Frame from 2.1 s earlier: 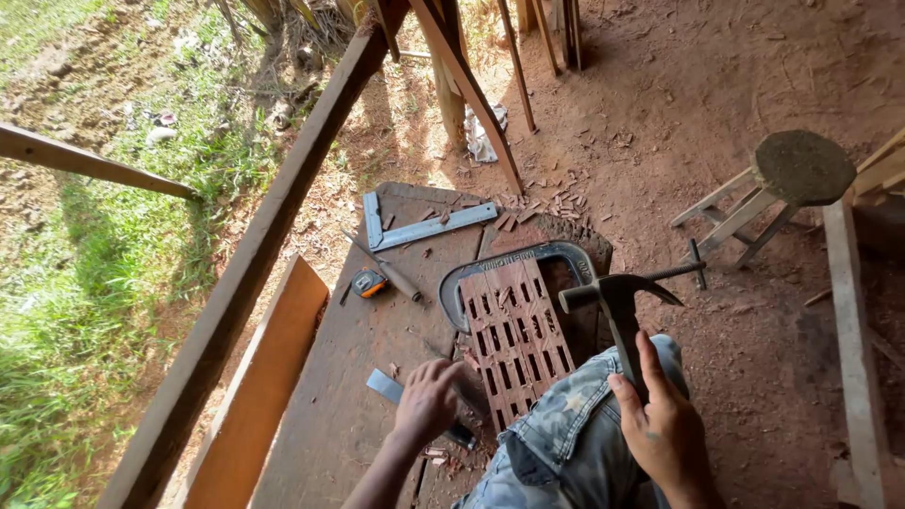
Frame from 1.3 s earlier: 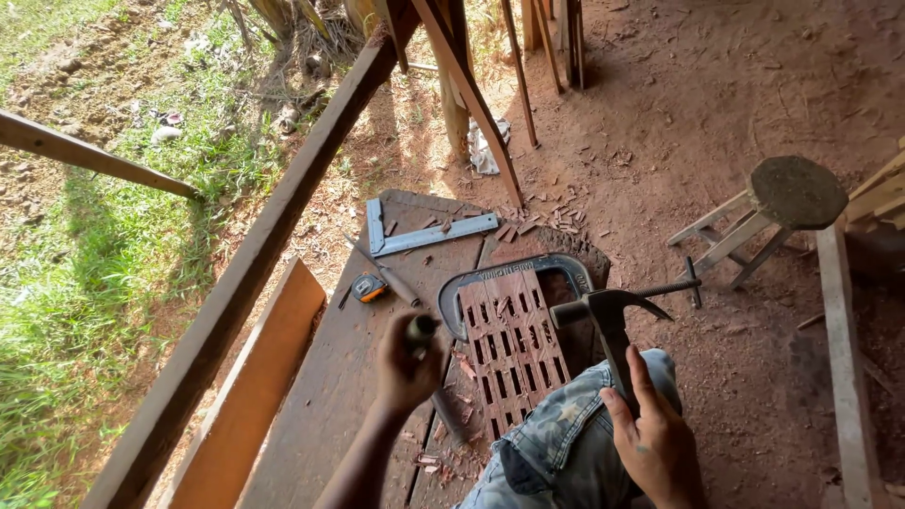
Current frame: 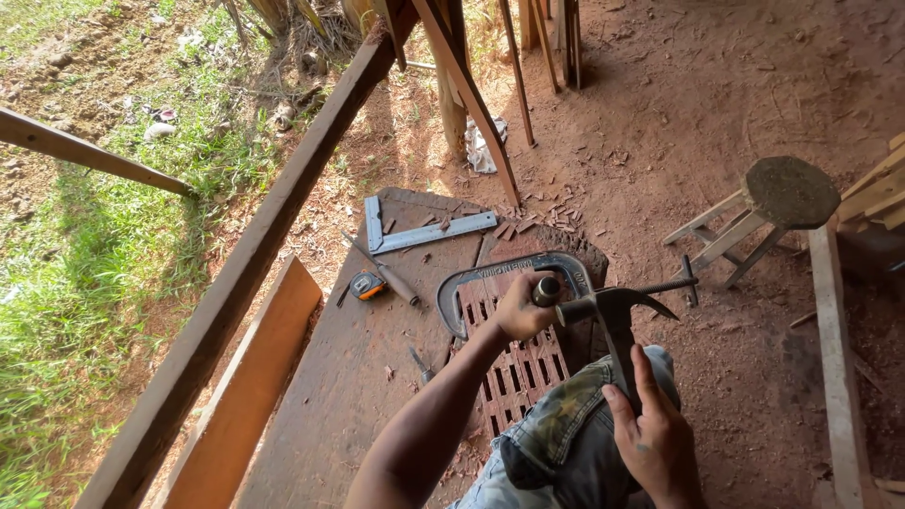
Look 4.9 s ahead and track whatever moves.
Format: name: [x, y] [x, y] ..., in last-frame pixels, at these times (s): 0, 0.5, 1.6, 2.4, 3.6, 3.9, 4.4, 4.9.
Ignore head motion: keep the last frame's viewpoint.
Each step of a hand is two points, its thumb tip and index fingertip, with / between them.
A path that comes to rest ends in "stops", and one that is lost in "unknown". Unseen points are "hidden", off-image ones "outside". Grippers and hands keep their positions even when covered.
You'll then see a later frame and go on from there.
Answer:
claw hammer: [621, 348] [620, 348] [623, 349] [629, 346] [657, 353] [611, 349] [599, 348] [613, 353]
left hand: [575, 308]/[555, 305] [573, 311]/[552, 309] [557, 328]/[556, 319] [559, 312]/[550, 308] [553, 322]/[546, 315] [562, 317]/[568, 306] [551, 315]/[559, 301] [556, 320]/[560, 309]
right hand: [609, 396]/[637, 348] [609, 396]/[637, 350] [610, 397]/[640, 350] [615, 393]/[644, 349] [637, 400]/[673, 348] [613, 400]/[634, 341] [591, 396]/[610, 343] [603, 407]/[625, 353]

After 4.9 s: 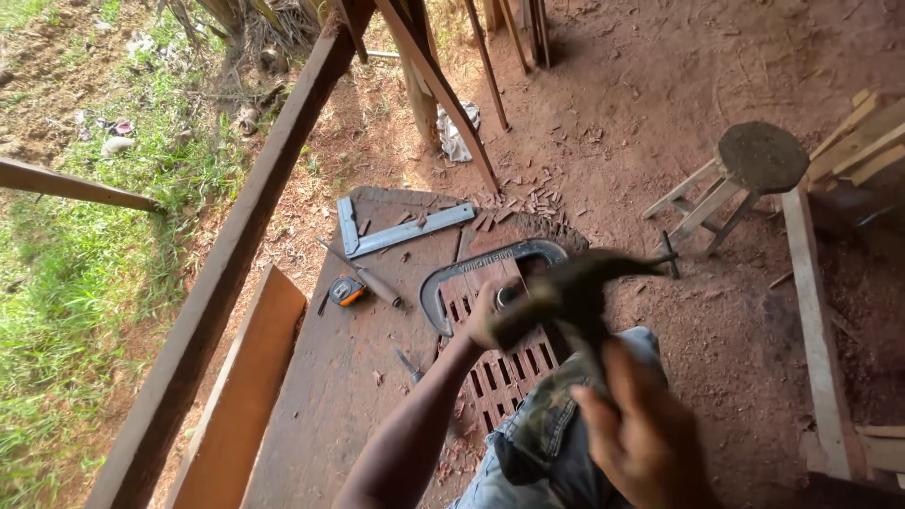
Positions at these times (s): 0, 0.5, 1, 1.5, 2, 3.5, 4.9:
claw hammer: [594, 342] [605, 342] [601, 341] [603, 340] [604, 331] [541, 343] [595, 349]
wide chisel with black handle: [506, 298] [510, 278] [507, 291] [506, 278] [494, 302] hidden [487, 306]
left hand: [538, 310]/[541, 298] [538, 290]/[537, 282] [531, 303]/[524, 297] [531, 292]/[530, 285] [520, 314]/[513, 307] [538, 316]/[547, 285] [512, 313]/[508, 307]
right hand: [587, 397]/[605, 341] [596, 378]/[619, 331] [596, 380]/[618, 329] [596, 382]/[618, 332] [598, 381]/[621, 324] [557, 398]/[560, 339] [590, 401]/[611, 351]

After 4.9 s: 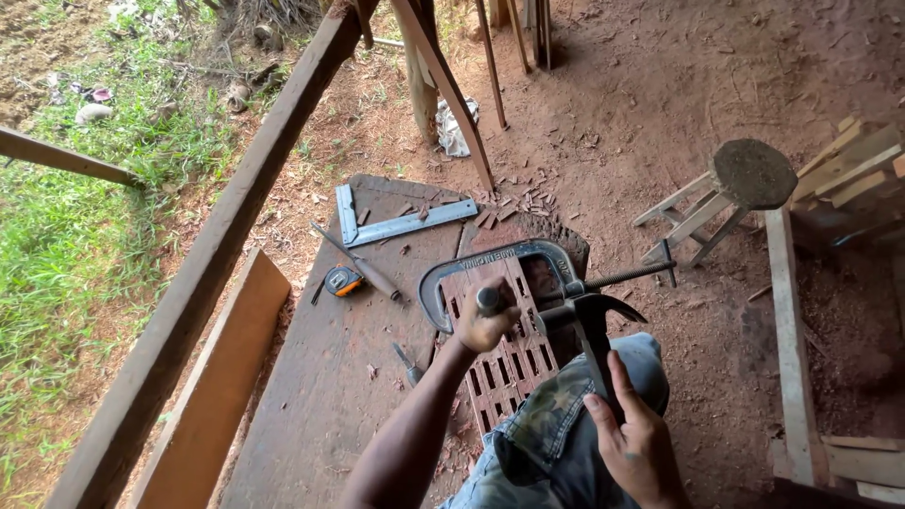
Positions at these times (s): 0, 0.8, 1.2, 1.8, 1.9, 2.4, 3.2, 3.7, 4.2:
claw hammer: [597, 353] [522, 351] [514, 354] [645, 366] [650, 367] [627, 358] [545, 351] [611, 352] [614, 353]
wide chisel with black handle: [491, 305] hidden hidden [521, 286] [518, 292] [507, 299] [515, 273] [520, 259] [514, 294]
left hand: [515, 314]/[511, 308] [516, 327]/[514, 304] [515, 325]/[512, 309] [548, 292]/[541, 291] [541, 298]/[541, 287] [530, 309]/[522, 306] [534, 320]/[549, 286] [539, 264]/[540, 261] [538, 303]/[527, 301]
right hand: [590, 404]/[613, 356] [548, 408]/[546, 345] [540, 408]/[536, 343] [645, 443]/[666, 379] [650, 442]/[671, 380] [627, 434]/[647, 364] [556, 405]/[562, 347] [610, 419]/[630, 356] [609, 430]/[637, 360]

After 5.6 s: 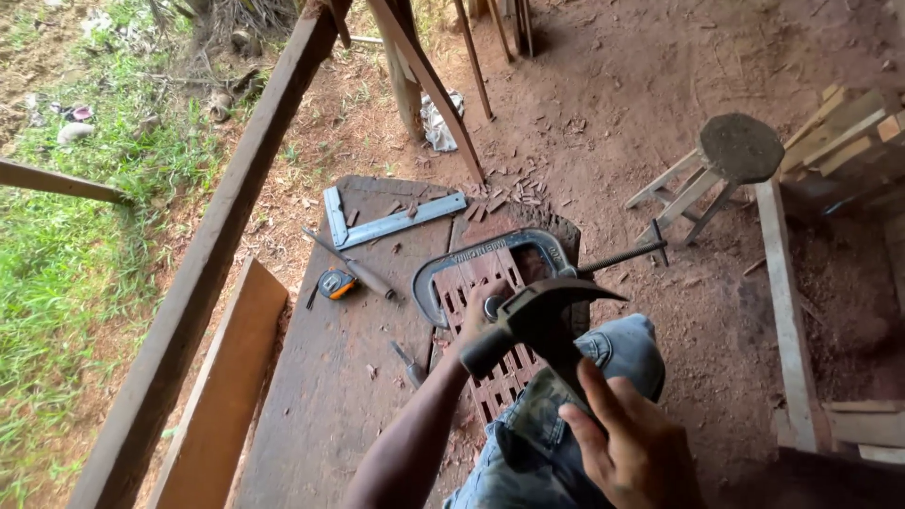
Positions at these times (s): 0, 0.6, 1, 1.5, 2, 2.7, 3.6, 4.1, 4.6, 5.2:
claw hammer: [559, 351] [603, 372] [595, 353] [531, 338] [556, 345] [615, 365] [563, 352] [584, 342] [574, 347] [555, 324]
wide chisel with black handle: [492, 308] [515, 270] [489, 302] [485, 298] [481, 294] [502, 283] [484, 308] [485, 255] [505, 280] [498, 276]
left hand: [525, 301]/[505, 316] [543, 273]/[540, 269] [513, 312]/[505, 306] [512, 314]/[502, 308] [507, 299]/[495, 295] [527, 290]/[516, 292] [514, 312]/[497, 313] [512, 250]/[503, 249] [527, 289]/[519, 286] [527, 305]/[526, 299]
right hand: [570, 414]/[586, 358] [604, 430]/[620, 379] [601, 419]/[618, 358] [553, 387]/[557, 337] [571, 406]/[576, 350] [616, 434]/[630, 377] [574, 415]/[592, 353] [582, 394]/[601, 349] [574, 399]/[594, 352] [565, 372]/[575, 320]

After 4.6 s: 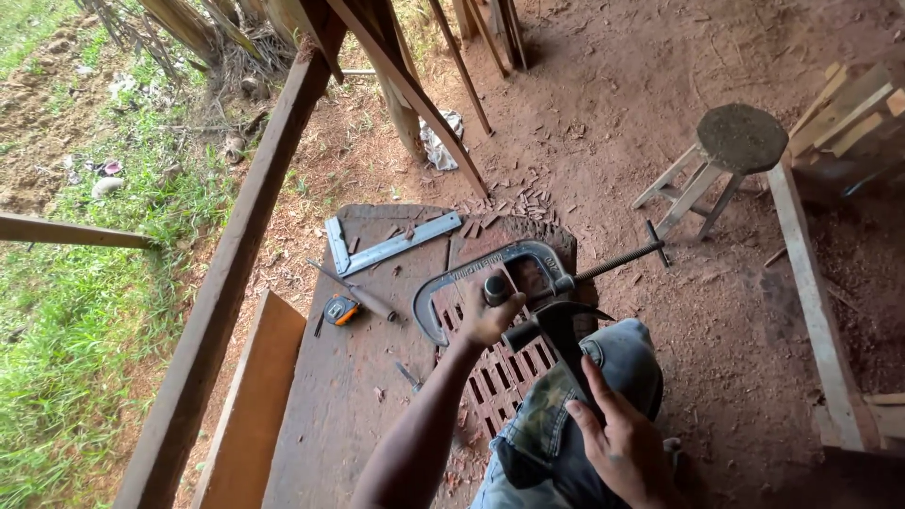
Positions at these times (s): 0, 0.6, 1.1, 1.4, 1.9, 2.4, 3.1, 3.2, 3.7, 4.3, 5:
claw hammer: [568, 356] [542, 336] [531, 349] [574, 347] [573, 346] [582, 339] [541, 333] [555, 341] [577, 346] [576, 349] [538, 328]
wide chisel with black handle: [495, 293] [489, 290] [483, 287] [480, 286] [493, 289] [495, 299] [484, 305] [484, 311] [486, 288] [492, 308] [473, 284]
left hand: [518, 300]/[510, 298] [519, 317]/[518, 310] [521, 323]/[533, 304] [507, 283]/[503, 290] [519, 291]/[505, 293] [533, 302]/[517, 304] [504, 320]/[502, 308] [519, 306]/[508, 313] [514, 289]/[504, 292] [518, 310]/[505, 314] [516, 319]/[516, 298]
right hand: [572, 410]/[589, 359] [556, 384]/[562, 330] [546, 396]/[547, 341] [576, 390]/[589, 346] [574, 397]/[592, 351] [585, 390]/[599, 335] [552, 386]/[558, 332] [566, 393]/[572, 344] [577, 397]/[593, 348] [578, 396]/[594, 348] [556, 386]/[559, 329]

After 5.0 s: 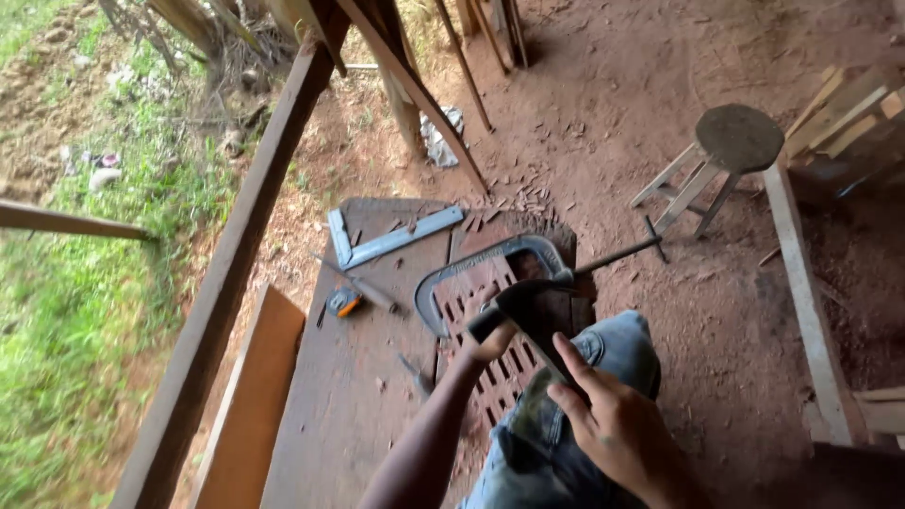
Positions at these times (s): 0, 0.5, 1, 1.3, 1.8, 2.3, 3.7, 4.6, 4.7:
claw hammer: [537, 336] [555, 344] [587, 347] [586, 347] [586, 351] [577, 358] [566, 358] stops
wide chisel with black handle: [474, 294] [463, 280] [432, 309] [465, 331] [457, 340] [469, 343] [481, 347] [477, 333] [476, 328]
left hand: [516, 328]/[516, 308] [484, 272]/[478, 274] [470, 297]/[442, 298] [494, 316]/[486, 321] [486, 325]/[475, 336] [496, 330]/[485, 338] [510, 342]/[499, 340] [507, 323]/[496, 329] [507, 319]/[495, 328]
right hand: [555, 394]/[558, 338] [563, 393]/[571, 342] [585, 395]/[600, 344] [586, 397]/[599, 346] [587, 401]/[601, 352] [580, 408]/[597, 354] [569, 407]/[585, 359] stops

